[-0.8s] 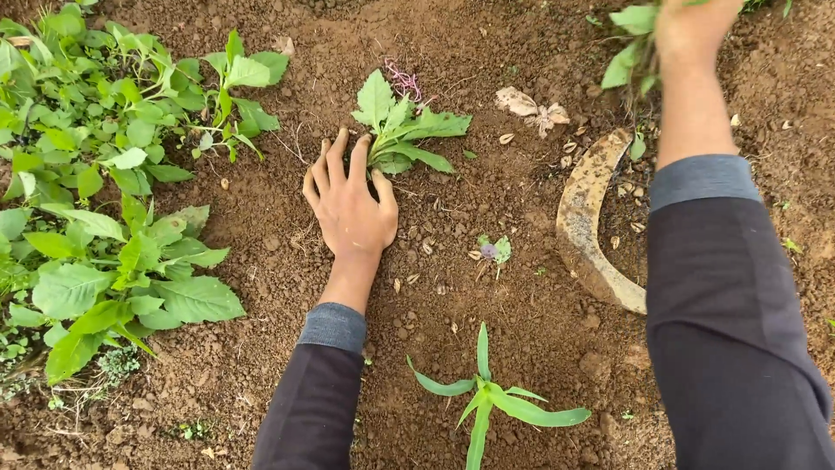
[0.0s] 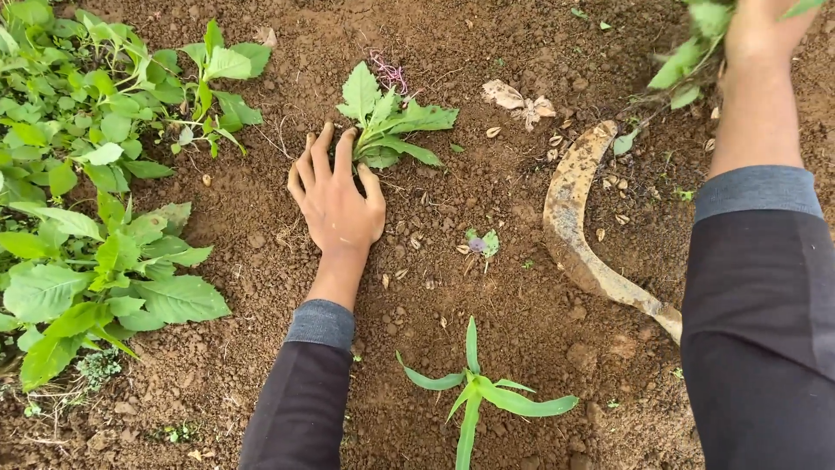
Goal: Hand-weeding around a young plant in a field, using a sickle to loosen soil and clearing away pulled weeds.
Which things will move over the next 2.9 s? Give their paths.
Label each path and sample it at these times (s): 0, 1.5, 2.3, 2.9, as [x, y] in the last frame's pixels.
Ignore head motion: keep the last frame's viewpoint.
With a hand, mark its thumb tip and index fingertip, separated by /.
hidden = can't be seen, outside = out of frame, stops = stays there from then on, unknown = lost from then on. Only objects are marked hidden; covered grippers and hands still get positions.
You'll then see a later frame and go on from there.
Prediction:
bunch of pulled weeds: [691, 52] [490, 316] outside outside
left hand: [366, 169]/[353, 137] [425, 266]/[442, 231] [374, 345]/[352, 310] outside/[387, 425]
right hand: outside [455, 359]/[456, 315] [518, 387]/[509, 344] outside/[433, 469]

